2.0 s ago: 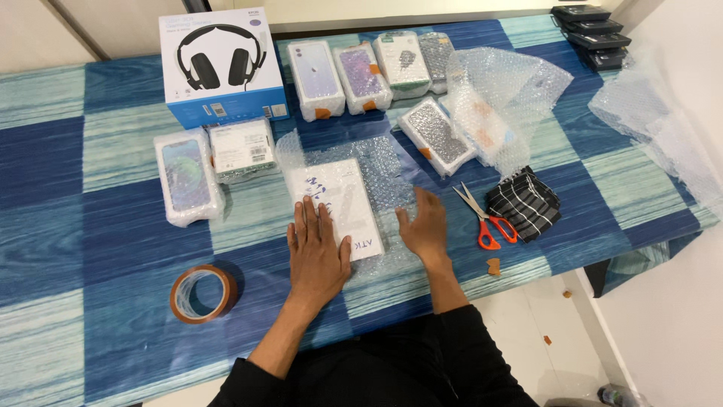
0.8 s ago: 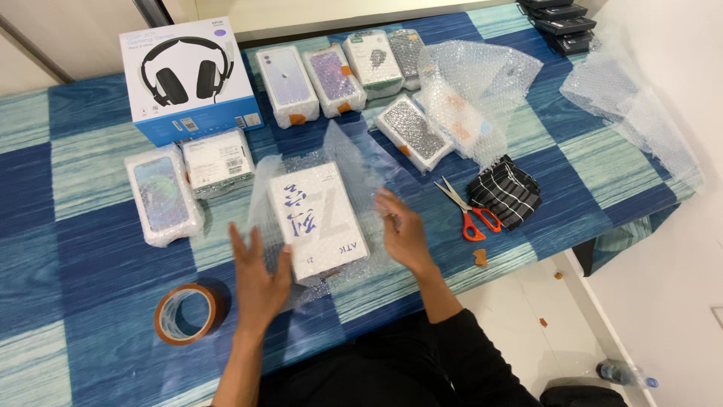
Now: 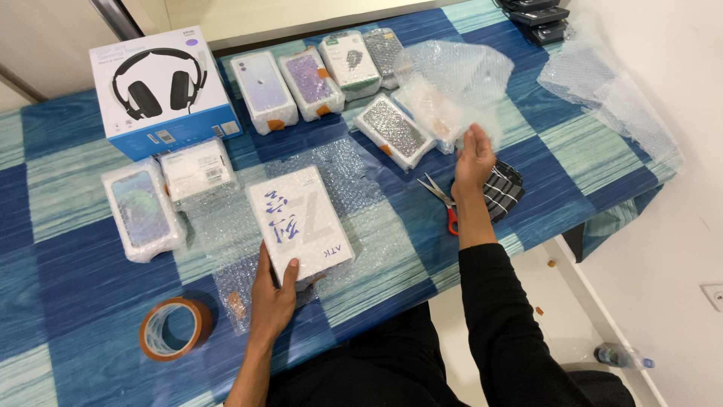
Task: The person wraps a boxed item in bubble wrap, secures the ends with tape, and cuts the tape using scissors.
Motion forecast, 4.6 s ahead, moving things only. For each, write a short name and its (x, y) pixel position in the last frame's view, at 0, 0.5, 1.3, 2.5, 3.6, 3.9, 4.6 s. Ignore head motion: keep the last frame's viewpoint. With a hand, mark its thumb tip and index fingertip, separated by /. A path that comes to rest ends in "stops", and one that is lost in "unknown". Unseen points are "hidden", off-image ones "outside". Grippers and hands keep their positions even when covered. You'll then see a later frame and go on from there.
white ATK box: (300, 224) (296, 227) (298, 228) (302, 233) (313, 233) (316, 233) (363, 215)
smaller bubble wrap sheet: (350, 203) (350, 203) (350, 203) (382, 203) (517, 140) (503, 138) (503, 138)
larger bubble wrap sheet: (452, 90) (346, 120) (251, 188) (304, 181) (307, 183) (304, 190) (294, 216)
left hand: (294, 259)/(272, 234) (324, 269)/(253, 222) (282, 253)/(266, 235) (285, 253)/(265, 241) (303, 244)/(275, 234) (301, 247)/(282, 235) (269, 250)/(273, 240)
right hand: (467, 135)/(470, 130) (298, 221)/(307, 234) (338, 226)/(337, 210) (399, 199)/(401, 205) (531, 203)/(548, 210) (373, 235)/(374, 223) (390, 230)/(396, 204)

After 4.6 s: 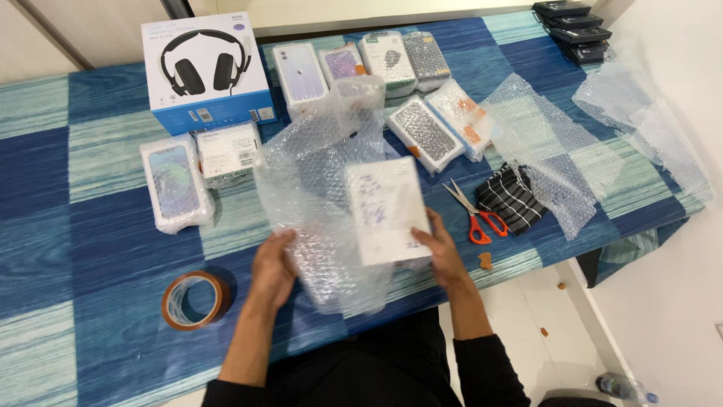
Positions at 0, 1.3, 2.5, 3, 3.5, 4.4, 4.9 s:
white ATK box: (387, 211) (467, 209) (467, 209) (468, 211) (523, 200) (314, 234) (319, 235)
larger bubble wrap sheet: (322, 203) (338, 215) (329, 253) (319, 254) (315, 244) (321, 253) (321, 253)
left hand: (292, 234)/(296, 225) (324, 254)/(298, 240) (255, 266)/(246, 258) (248, 251)/(230, 228) (334, 259)/(304, 229) (273, 244)/(324, 263) (286, 267)/(273, 222)
right hand: (412, 229)/(420, 205) (366, 246)/(362, 230) (390, 239)/(400, 213) (436, 245)/(498, 202) (499, 238)/(562, 199) (347, 297)/(349, 220) (356, 251)/(362, 233)

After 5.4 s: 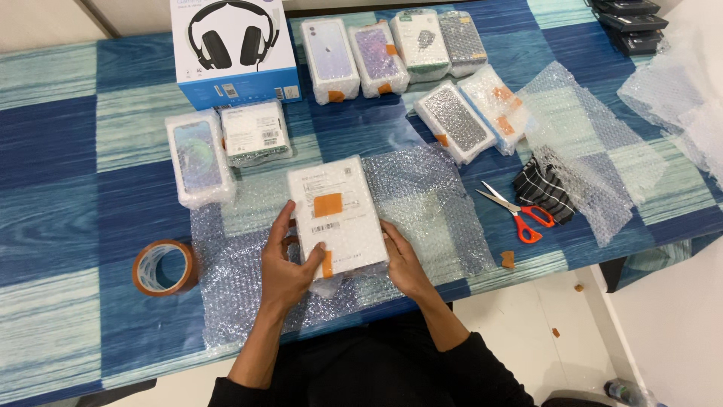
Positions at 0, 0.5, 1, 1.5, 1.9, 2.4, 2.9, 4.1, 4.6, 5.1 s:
white ATK box: (337, 218) (342, 223) (347, 228) (343, 228) (345, 228) (346, 229) (346, 228) (352, 225) (347, 225) (342, 223)
larger bubble wrap sheet: (339, 243) (339, 243) (339, 243) (339, 243) (346, 239) (349, 239) (387, 225) (396, 227) (387, 229) (344, 233)
left hand: (323, 250)/(290, 204) (334, 257)/(311, 218) (334, 259)/(317, 223) (257, 301)/(206, 292) (232, 293)/(209, 303) (234, 290)/(220, 310) (338, 264)/(346, 238) (384, 285)/(360, 218) (384, 291)/(362, 217) (371, 285)/(344, 221)
right hand: (384, 234)/(368, 219) (384, 237)/(368, 227) (389, 240)/(370, 228) (362, 247)/(369, 206) (364, 246)/(384, 203) (368, 245)/(377, 206) (369, 246)/(379, 208) (428, 212)/(431, 203) (451, 223)/(469, 236) (343, 267)/(356, 260)

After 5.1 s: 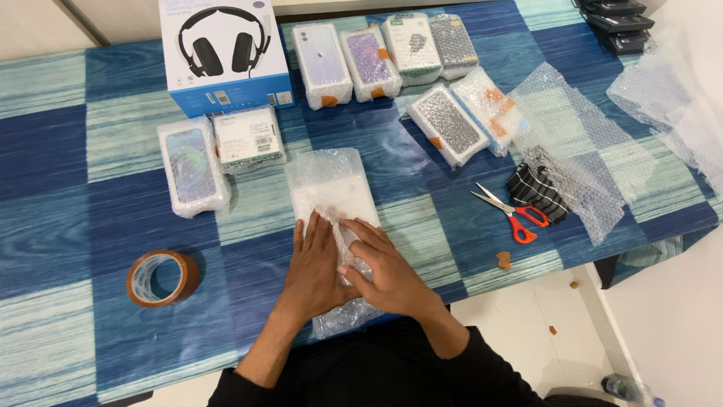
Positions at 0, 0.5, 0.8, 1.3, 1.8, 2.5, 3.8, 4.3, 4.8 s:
larger bubble wrap sheet: (339, 240) (336, 240) (340, 242) (339, 240) (308, 244) (295, 244) (340, 240) (337, 243) (333, 246)
left hand: (367, 290)/(339, 227) (312, 258)/(303, 201) (304, 260)/(295, 214) (331, 313)/(315, 265) (233, 302)/(225, 295) (215, 304)/(211, 311) (355, 327)/(346, 270) (303, 240)/(282, 210) (271, 232)/(267, 206)
right hand: (339, 274)/(352, 266) (325, 266)/(326, 269) (372, 243)/(345, 227) (353, 253)/(350, 220) (348, 257)/(346, 223) (328, 284)/(325, 236) (349, 212)/(368, 226) (370, 211)/(359, 210) (349, 247)/(332, 223)

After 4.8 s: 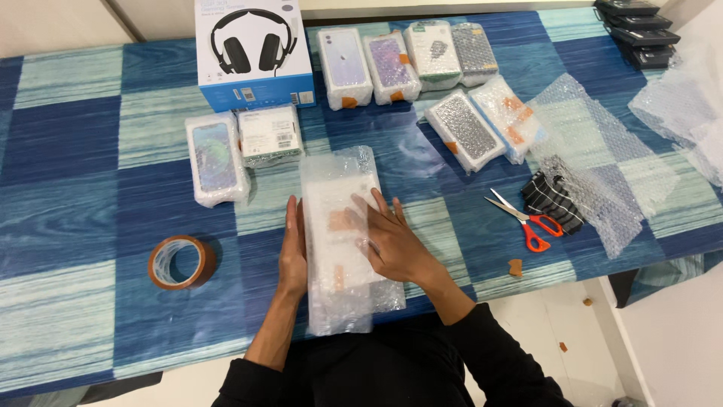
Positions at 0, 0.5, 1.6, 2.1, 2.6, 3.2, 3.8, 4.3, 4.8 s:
orange-handled scissors: (525, 219) (525, 219) (525, 219) (518, 215) (479, 207) (362, 210) stops
brown tape roll: (182, 261) (182, 261) (182, 261) (182, 261) (182, 261) (182, 261) (182, 260) (304, 240) (343, 252)
left hand: (289, 222)/(287, 197) (329, 223)/(310, 190) (372, 248)/(351, 202) (381, 253)/(358, 204) (383, 258)/(364, 231) (397, 276)/(389, 264) (221, 271)/(192, 257) (301, 273)/(299, 254) (331, 284)/(326, 282)
right hand: (363, 241)/(348, 217) (353, 247)/(344, 215) (372, 227)/(356, 198) (504, 218)/(515, 195) (479, 211)/(477, 200) (352, 220)/(343, 209) (372, 213)/(358, 203) (366, 237)/(358, 213) (380, 252)/(359, 220)

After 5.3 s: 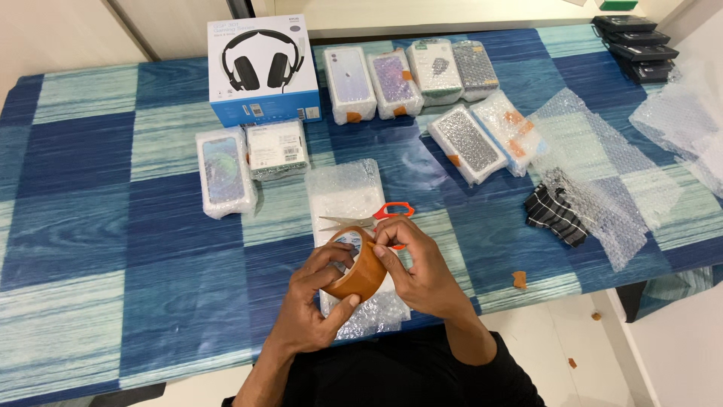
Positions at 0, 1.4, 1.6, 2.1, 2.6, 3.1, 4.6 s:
orange-handled scissors: (369, 222) (369, 222) (369, 222) (369, 222) (373, 222) (375, 226) (394, 255)
brown tape roll: (354, 263) (349, 304) (345, 309) (347, 296) (315, 257) (306, 247) (330, 282)
left hand: (357, 295)/(341, 295) (363, 303)/(366, 282) (355, 306)/(375, 283) (357, 299)/(373, 264) (324, 260)/(327, 222) (305, 252)/(320, 209) (334, 282)/(346, 225)
right hand: (377, 245)/(379, 253) (380, 252)/(383, 255) (376, 260)/(382, 265) (380, 247)/(380, 249) (399, 229)/(398, 206) (397, 244)/(394, 221) (408, 283)/(418, 274)

